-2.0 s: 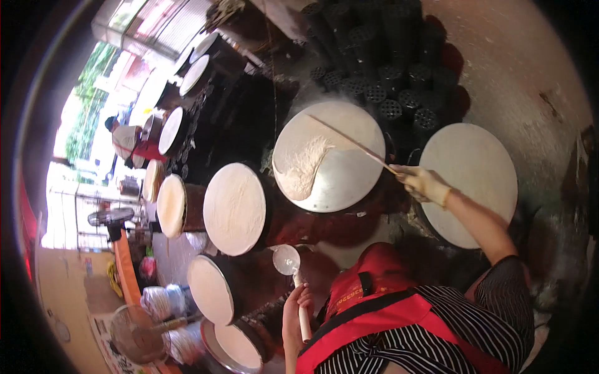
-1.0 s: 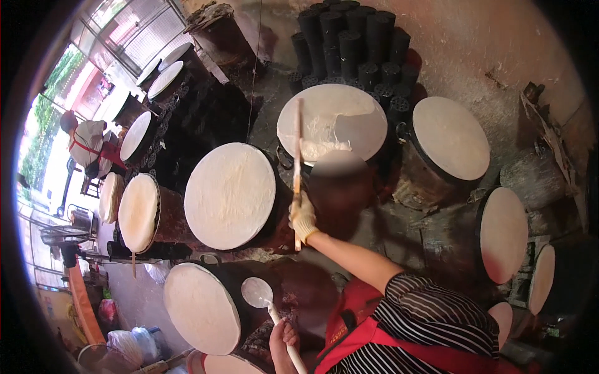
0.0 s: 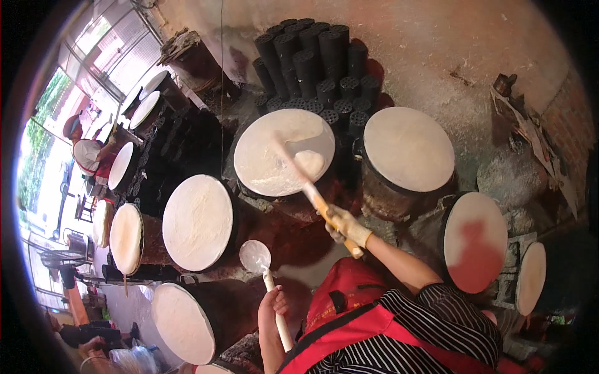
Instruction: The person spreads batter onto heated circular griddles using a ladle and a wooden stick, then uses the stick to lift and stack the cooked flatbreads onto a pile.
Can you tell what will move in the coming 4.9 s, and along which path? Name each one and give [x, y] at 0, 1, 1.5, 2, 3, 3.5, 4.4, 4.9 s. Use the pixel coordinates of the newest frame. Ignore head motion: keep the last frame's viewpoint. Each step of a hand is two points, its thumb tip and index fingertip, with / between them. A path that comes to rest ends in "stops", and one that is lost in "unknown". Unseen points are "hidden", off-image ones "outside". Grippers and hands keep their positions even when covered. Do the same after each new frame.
metal ladle with white handle: [269, 280] [282, 254] [273, 254] [272, 243] [256, 231] [284, 273] [298, 283] [296, 281]
long flat wooden stick: [315, 196] [315, 125] [329, 153] [316, 157] [292, 204] [253, 271] [287, 300] [284, 298]
left hand: [274, 288]/[278, 287] [287, 262]/[293, 260] [279, 262]/[283, 260] [278, 248]/[282, 249] [260, 235]/[261, 240] [291, 280]/[294, 286] [304, 288]/[306, 288] [302, 285]/[303, 285]
right hand: [328, 212]/[324, 206] [333, 149]/[331, 139] [340, 172]/[337, 166] [333, 176]/[328, 168] [330, 230]/[326, 216] [311, 288]/[305, 277] [386, 213]/[382, 213] [386, 211]/[382, 209]

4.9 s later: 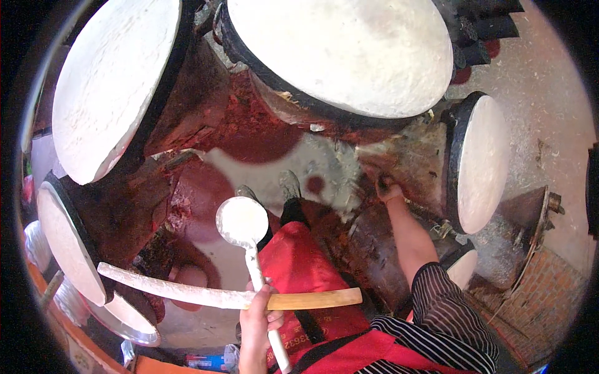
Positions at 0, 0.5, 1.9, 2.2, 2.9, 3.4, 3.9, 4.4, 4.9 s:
metal ladle with white handle: [255, 269] [247, 273] outside outside [103, 359] [98, 363] [138, 337] [120, 338] hidden
long flat wooden stick: [228, 299] [223, 303] outside outside [106, 348] outside [110, 335] [121, 336] hidden
thin round flatbread: [70, 245] [70, 245] [58, 239] hidden hidden hidden hidden hidden hidden
left hand: [266, 289]/[265, 283] [261, 293]/[262, 285] outside outside [97, 343]/[98, 343] [102, 368]/[102, 365] [145, 343]/[137, 337] [121, 337]/[120, 337] unknown
right hand: [389, 178]/[385, 172] [392, 178]/[390, 174] [50, 277]/[54, 275] unknown

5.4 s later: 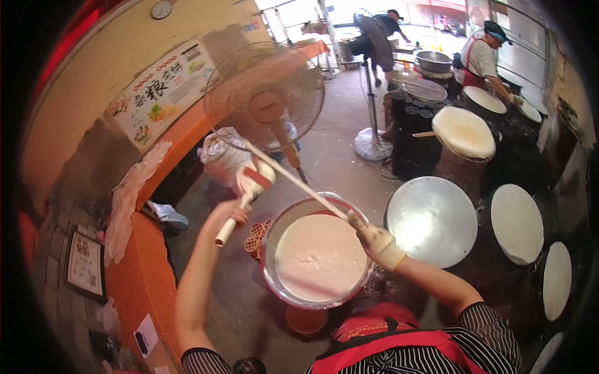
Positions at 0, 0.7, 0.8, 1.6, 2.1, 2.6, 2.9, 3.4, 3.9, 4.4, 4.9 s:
metal ladle with white handle: [246, 198] [429, 181] [445, 193] [428, 199] [350, 266] [350, 279] [358, 293] [367, 313] [371, 329] [373, 299] [316, 321]
long flat wooden stick: [299, 182] [448, 171] [466, 191] [460, 220] [445, 224] [445, 221] [462, 214] [451, 222] [451, 205] [457, 242] [404, 242]
left hand: [240, 195]/[247, 204] [417, 206]/[413, 193] [433, 217]/[429, 206] [433, 211]/[431, 216] [363, 276]/[361, 277] [362, 288]/[360, 293] [372, 301]/[370, 302] [384, 317]/[381, 315] [388, 331]/[385, 330] [384, 311]/[382, 308] [329, 336]/[332, 328]
right hand: [365, 237]/[359, 213] [466, 218]/[464, 201] [477, 230]/[474, 218] [460, 240]/[462, 231] [445, 242]/[447, 235] [448, 239]/[447, 233] [469, 240]/[466, 235] [480, 238]/[473, 234] [475, 224]/[468, 222] [479, 272]/[474, 266] [404, 270]/[402, 262]

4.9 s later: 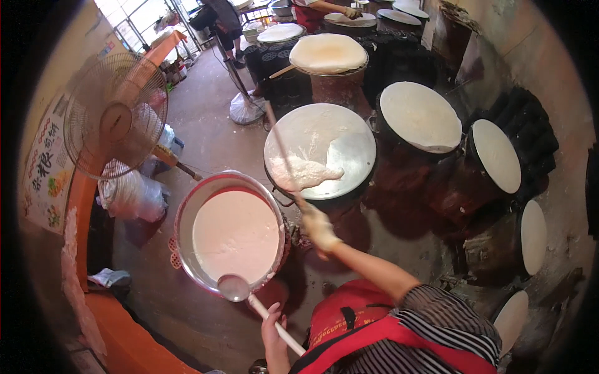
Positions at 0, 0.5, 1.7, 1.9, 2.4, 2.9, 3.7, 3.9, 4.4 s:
metal ladle with white handle: [256, 305] [261, 322] [327, 255] [325, 247] [337, 231] [332, 190] [294, 247] [342, 232] [416, 170]
long flat wooden stick: [292, 182] [312, 198] [367, 140] [339, 172] [368, 149] [355, 183] [339, 209] [378, 145] [412, 144]
left hand: [279, 313]/[277, 304] [280, 325]/[282, 318] [349, 262]/[349, 258] [345, 254]/[346, 253] [349, 239]/[348, 242] [341, 188]/[340, 190] [309, 260]/[304, 261] [346, 242]/[348, 241] [414, 179]/[423, 175]
right hand: [307, 210]/[303, 203] [320, 216]/[320, 208] [382, 156]/[375, 152] [364, 182]/[356, 175] [386, 169]/[381, 162] [374, 203]/[366, 197] [378, 246]/[376, 226] [411, 192]/[414, 181] [441, 143]/[439, 141]

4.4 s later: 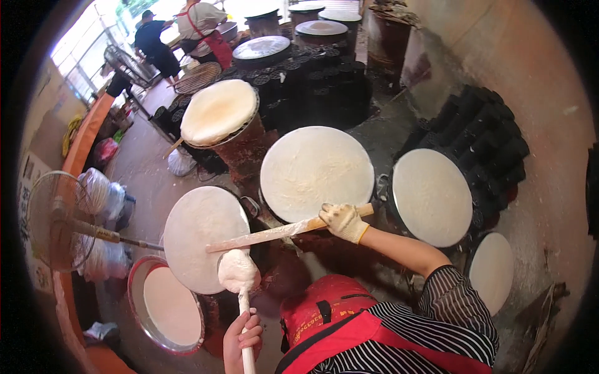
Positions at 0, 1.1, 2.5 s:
metal ladle with white handle: [244, 304] [152, 212] [334, 163]
long flat wooden stick: [288, 230] [255, 75] [373, 183]
thin round flatbread: [316, 174] [213, 103] [249, 100]
left hand: [242, 313]/[249, 311] [155, 220]/[156, 220] [338, 175]/[330, 168]
right hand: [329, 219]/[329, 215] [244, 90]/[247, 93] [384, 228]/[386, 210]

